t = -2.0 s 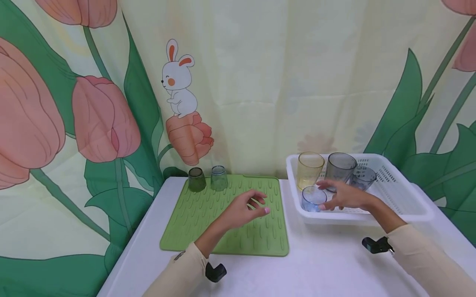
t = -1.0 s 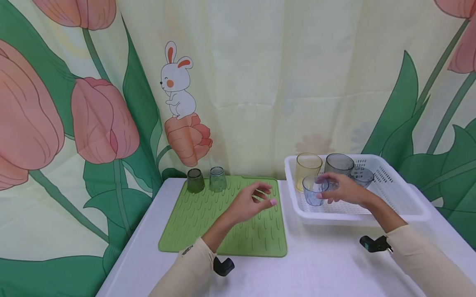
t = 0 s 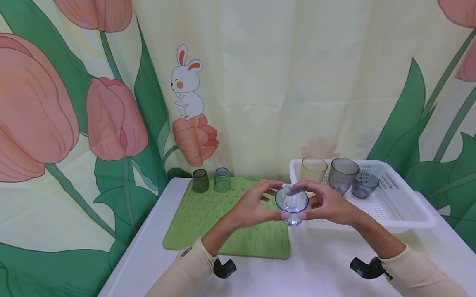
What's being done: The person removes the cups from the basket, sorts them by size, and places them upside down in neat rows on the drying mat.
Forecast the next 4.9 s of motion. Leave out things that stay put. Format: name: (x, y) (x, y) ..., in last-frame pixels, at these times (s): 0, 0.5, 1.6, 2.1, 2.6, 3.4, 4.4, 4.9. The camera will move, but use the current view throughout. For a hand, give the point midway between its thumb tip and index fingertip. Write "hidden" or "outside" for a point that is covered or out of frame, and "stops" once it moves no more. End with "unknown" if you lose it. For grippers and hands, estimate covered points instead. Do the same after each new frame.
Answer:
small clear blue cup: (292, 205) (285, 210) (278, 206) (276, 206) (274, 207) (270, 209) (257, 195) (250, 182)
left hand: (289, 200) (286, 207) (278, 200) (272, 202) (268, 205) (261, 207) (220, 221) (195, 232)
right hand: (298, 204) (292, 208) (275, 221) (282, 219) (283, 217) (280, 214) (268, 194) (259, 180)

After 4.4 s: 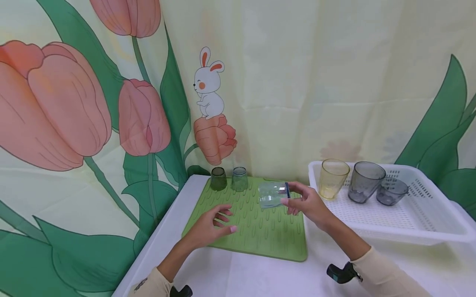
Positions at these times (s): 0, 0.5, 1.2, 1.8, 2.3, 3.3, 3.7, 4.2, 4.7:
small clear blue cup: (274, 195) (267, 182) (263, 174) (260, 174) (260, 177) (261, 179) stops
left hand: (236, 219) (212, 228) (197, 235) stops
right hand: (285, 194) (276, 180) (267, 169) (263, 171) (262, 173) stops

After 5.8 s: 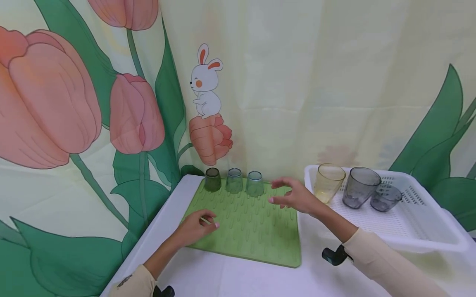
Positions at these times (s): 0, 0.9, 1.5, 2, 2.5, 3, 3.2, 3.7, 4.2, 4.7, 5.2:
small smoky gray cup: (386, 198) (386, 198) (386, 198) (386, 198) (386, 198) (386, 198) (386, 198) (383, 200) (383, 200) (387, 196) (399, 193)
left hand: (220, 222) (263, 210) (276, 208) (279, 209) (281, 210) (279, 210) (278, 210) (279, 211) (280, 213) (283, 213) (290, 214)
right hand: (273, 193) (333, 203) (398, 176) (398, 183) (399, 181) (398, 184) (396, 186) (392, 195) (389, 197) (392, 193) (406, 191)

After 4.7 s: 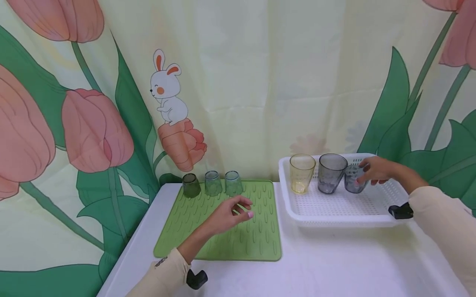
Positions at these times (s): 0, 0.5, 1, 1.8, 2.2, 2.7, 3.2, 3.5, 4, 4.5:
small smoky gray cup: (356, 179) (365, 175) (371, 177) (345, 190) (316, 206) (291, 215) (282, 216) (281, 215) (275, 215) (270, 218)
left hand: (256, 211) (263, 210) (267, 208) (279, 205) (286, 208) (292, 218) (285, 217) (283, 215) (277, 214) (267, 217)
right hand: (362, 176) (372, 172) (376, 173) (353, 187) (322, 202) (296, 215) (293, 213) (284, 223) (278, 230) (282, 225)

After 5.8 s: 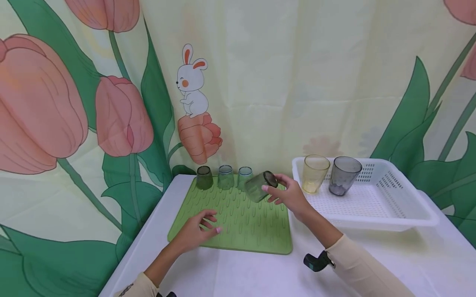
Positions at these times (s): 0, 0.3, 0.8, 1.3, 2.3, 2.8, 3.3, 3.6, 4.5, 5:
small smoky gray cup: (260, 186) (258, 181) (261, 179) (267, 179) stops
left hand: (222, 222) (202, 227) (187, 234) (187, 235) (186, 235) (186, 236) (187, 235) (196, 228) (230, 209) (244, 205)
right hand: (269, 183) (266, 176) (265, 174) (271, 174) (272, 174) (267, 175) (273, 169) (282, 170) (306, 183) (348, 157)

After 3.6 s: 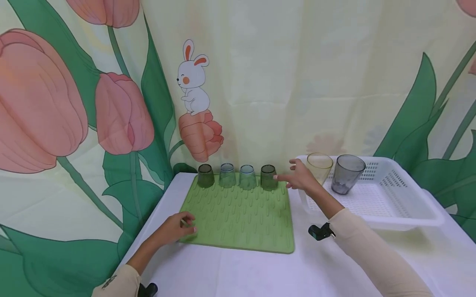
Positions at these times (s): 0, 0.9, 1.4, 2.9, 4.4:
left hand: (197, 227) (231, 208) (246, 204) (248, 208) (271, 196)
right hand: (285, 169) (309, 183) (352, 156) (358, 168) (366, 170)

